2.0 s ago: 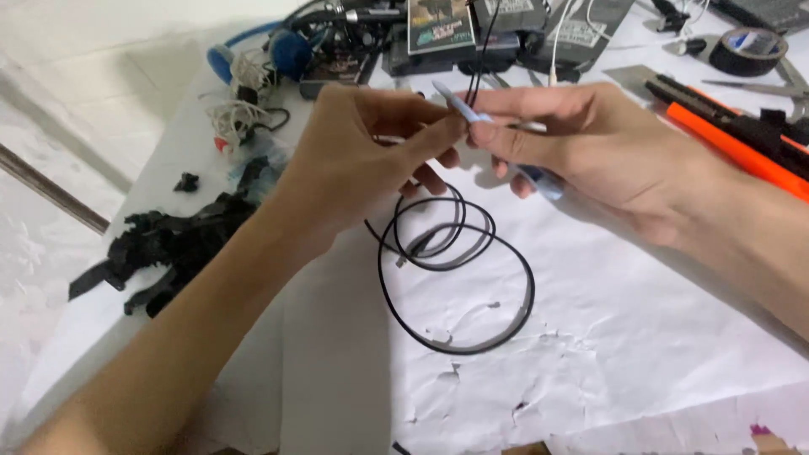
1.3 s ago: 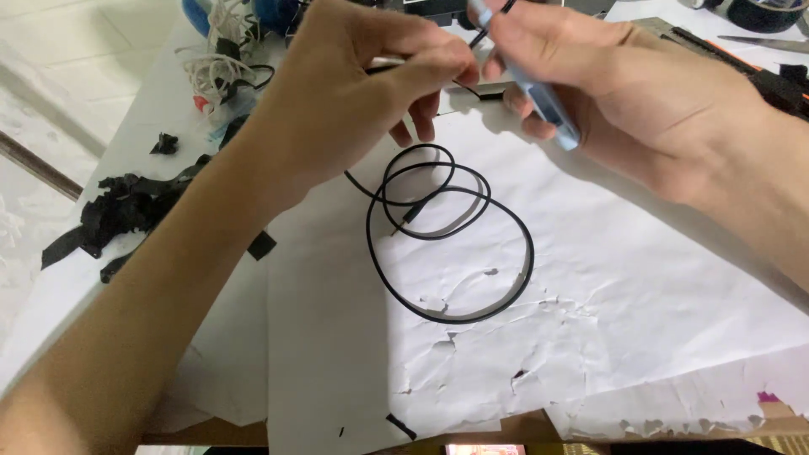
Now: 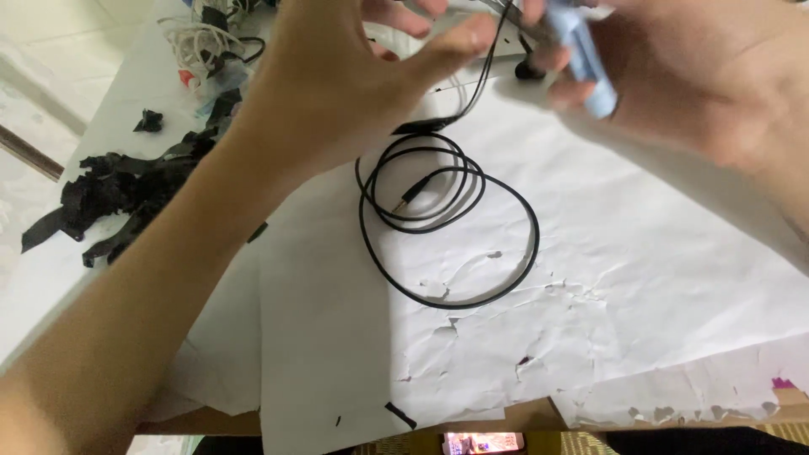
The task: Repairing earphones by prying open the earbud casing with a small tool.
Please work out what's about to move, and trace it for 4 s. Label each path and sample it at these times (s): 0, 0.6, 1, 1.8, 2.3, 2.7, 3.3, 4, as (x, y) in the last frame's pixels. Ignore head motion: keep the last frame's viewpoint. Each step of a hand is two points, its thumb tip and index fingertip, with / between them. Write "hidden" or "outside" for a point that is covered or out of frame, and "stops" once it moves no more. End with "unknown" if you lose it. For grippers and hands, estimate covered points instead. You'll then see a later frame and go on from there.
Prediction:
black wired earphones: (436, 171) (429, 166) (428, 168) (433, 171) (437, 171) (437, 168) (438, 168) (430, 153)
light blue craft knife: (575, 44) (546, 55) (603, 36) (575, 46) (572, 51) (560, 61) (491, 124) (526, 66)
left hand: (475, 24)/(442, 7) (479, 6)/(482, 53) (454, 37)/(467, 65) (468, 11)/(448, 54) (468, 35)/(448, 73) (453, 36)/(460, 54) (469, 17)/(474, 34) (439, 15)/(452, 20)
right hand: (525, 4)/(531, 28) outside/(523, 18) outside (537, 12)/(536, 8) outside/(543, 5) outside/(510, 19) (445, 117)/(462, 171) (471, 64)/(475, 65)

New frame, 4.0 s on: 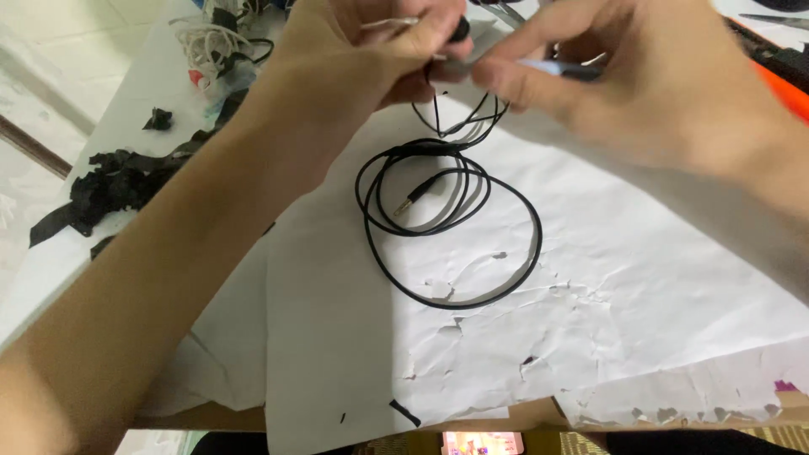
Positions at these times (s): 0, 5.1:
left hand: (453, 18)/(464, 24) (385, 18)/(387, 18)
right hand: (482, 67)/(485, 68) outside/(604, 72)

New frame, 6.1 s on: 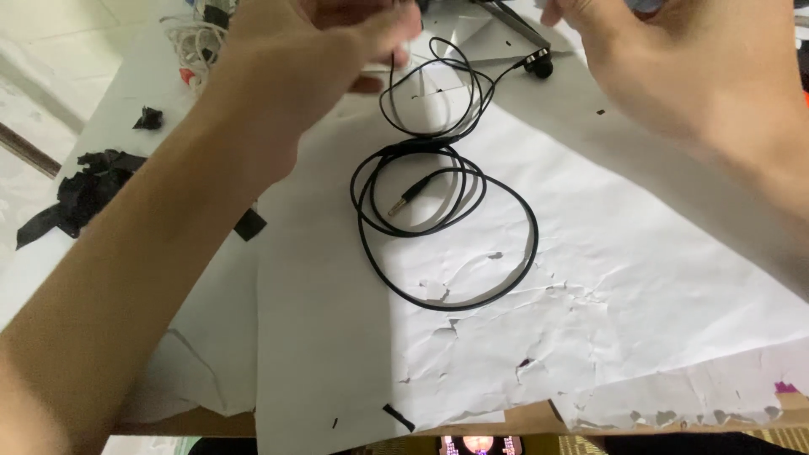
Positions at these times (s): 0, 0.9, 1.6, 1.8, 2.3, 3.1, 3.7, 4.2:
black wired earphones: (437, 152) (418, 146) (432, 166) (429, 161) (421, 154) stops
light blue craft knife: (638, 6) outside outside outside (517, 23) (531, 30) (534, 25) (510, 45)
left hand: (414, 22)/(406, 19) outside (481, 57)/(479, 41) (462, 48)/(463, 12) (444, 23)/outside (413, 6)/outside (418, 6)/outside (421, 19)/outside
right hand: outside/(559, 40) (562, 45)/(559, 15) (482, 64)/(567, 31) (483, 46)/(538, 46) (502, 29)/(489, 2) (507, 36)/(493, 11) (513, 29)/(500, 2) (513, 15)/(545, 99)

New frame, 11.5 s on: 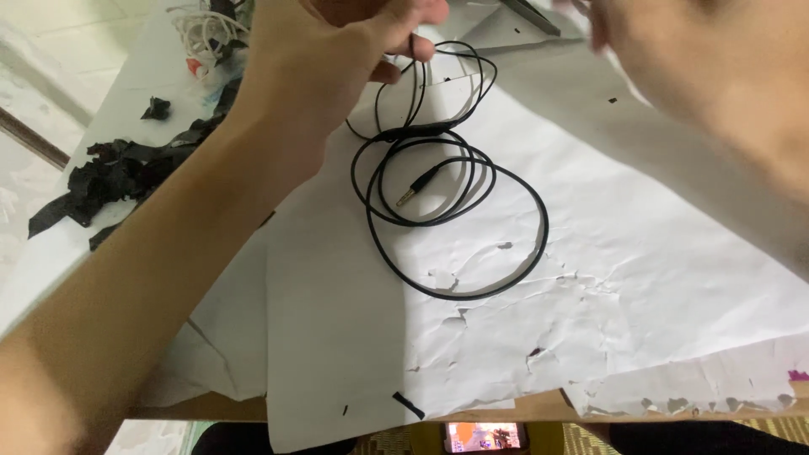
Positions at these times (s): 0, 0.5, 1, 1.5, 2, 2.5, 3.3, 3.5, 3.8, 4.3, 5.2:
light blue craft knife: hidden hidden outside (529, 15) (557, 10) (558, 22) (559, 6) (530, 23) (546, 13) (560, 24) (557, 31)
left hand: outside/(434, 6) outside outside/(431, 22) outside/(449, 5) outside/(466, 11) outside (447, 5)/(466, 18) (450, 12)/outside (450, 6)/outside (432, 15)/(452, 16) (439, 33)/(449, 27)

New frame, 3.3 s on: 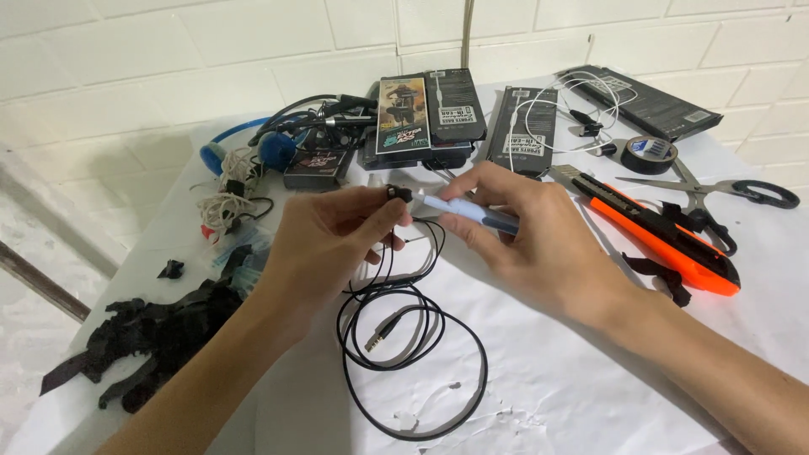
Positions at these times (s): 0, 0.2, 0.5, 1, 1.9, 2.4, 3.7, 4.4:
light blue craft knife: (473, 212) (457, 218) (465, 215) (476, 221) (476, 223) (470, 218) (467, 216) (462, 224)
left hand: (401, 208)/(415, 212) (403, 212)/(409, 190) (403, 210)/(412, 192) (392, 209)/(407, 205) (398, 217)/(406, 207) (395, 209)/(401, 208) (395, 209)/(408, 216) (393, 210)/(407, 221)
right hand: (443, 227)/(441, 209) (452, 197)/(454, 253) (441, 223)/(429, 193) (440, 224)/(435, 201) (439, 223)/(438, 219) (442, 222)/(440, 218) (454, 217)/(444, 214) (438, 214)/(463, 268)

